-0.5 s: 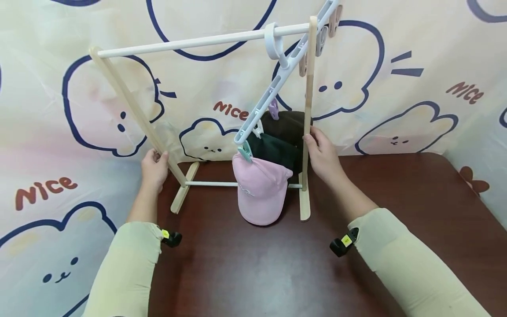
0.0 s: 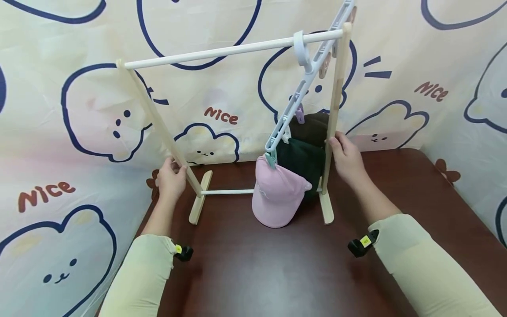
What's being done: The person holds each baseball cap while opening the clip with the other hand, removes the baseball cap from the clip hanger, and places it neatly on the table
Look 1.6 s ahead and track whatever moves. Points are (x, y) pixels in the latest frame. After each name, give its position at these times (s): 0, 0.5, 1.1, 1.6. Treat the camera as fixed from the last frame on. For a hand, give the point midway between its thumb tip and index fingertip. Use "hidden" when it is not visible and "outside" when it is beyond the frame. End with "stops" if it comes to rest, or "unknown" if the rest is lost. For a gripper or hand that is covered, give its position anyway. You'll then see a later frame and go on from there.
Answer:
wooden rack with white rails: (235, 49) (280, 46) (298, 46) (298, 46)
pale blue clip hanger: (311, 74) (355, 78) (375, 75) (372, 77)
pink baseball cap: (278, 191) (309, 196) (315, 200) (315, 200)
dark green baseball cap: (301, 161) (340, 167) (351, 163) (351, 163)
dark brown baseball cap: (312, 130) (350, 134) (364, 137) (364, 137)
left hand: (177, 159) (202, 161) (236, 182) (278, 177)
right hand: (326, 134) (365, 137) (354, 152) (314, 160)

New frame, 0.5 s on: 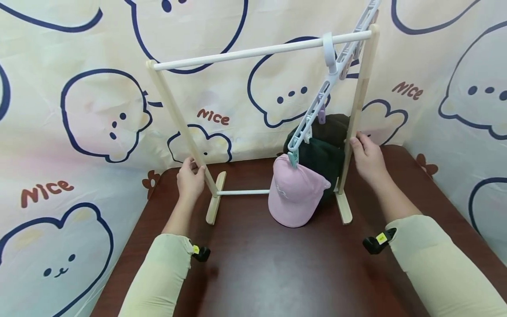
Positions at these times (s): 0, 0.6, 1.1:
wooden rack with white rails: (263, 51) (279, 51) (279, 51)
pale blue clip hanger: (333, 79) (349, 77) (345, 78)
dark brown baseball cap: (331, 130) (342, 132) (342, 132)
left hand: (196, 160) (227, 178) (266, 172)
right hand: (346, 134) (334, 147) (298, 155)

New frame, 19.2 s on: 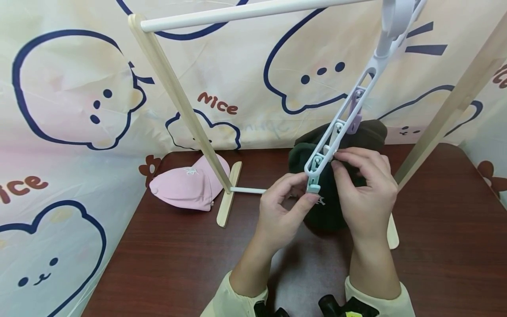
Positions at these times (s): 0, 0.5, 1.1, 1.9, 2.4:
dark green baseball cap: (326, 189) (326, 189) (326, 189) (326, 189) (335, 209)
left hand: (310, 187) (307, 185) (307, 184) (297, 173) (304, 163)

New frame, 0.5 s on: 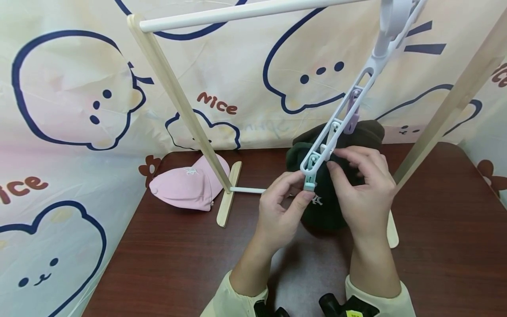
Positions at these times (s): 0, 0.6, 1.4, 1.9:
dark green baseball cap: (323, 189) (323, 189) (323, 189) (335, 208)
left hand: (307, 184) (307, 184) (296, 173) (303, 162)

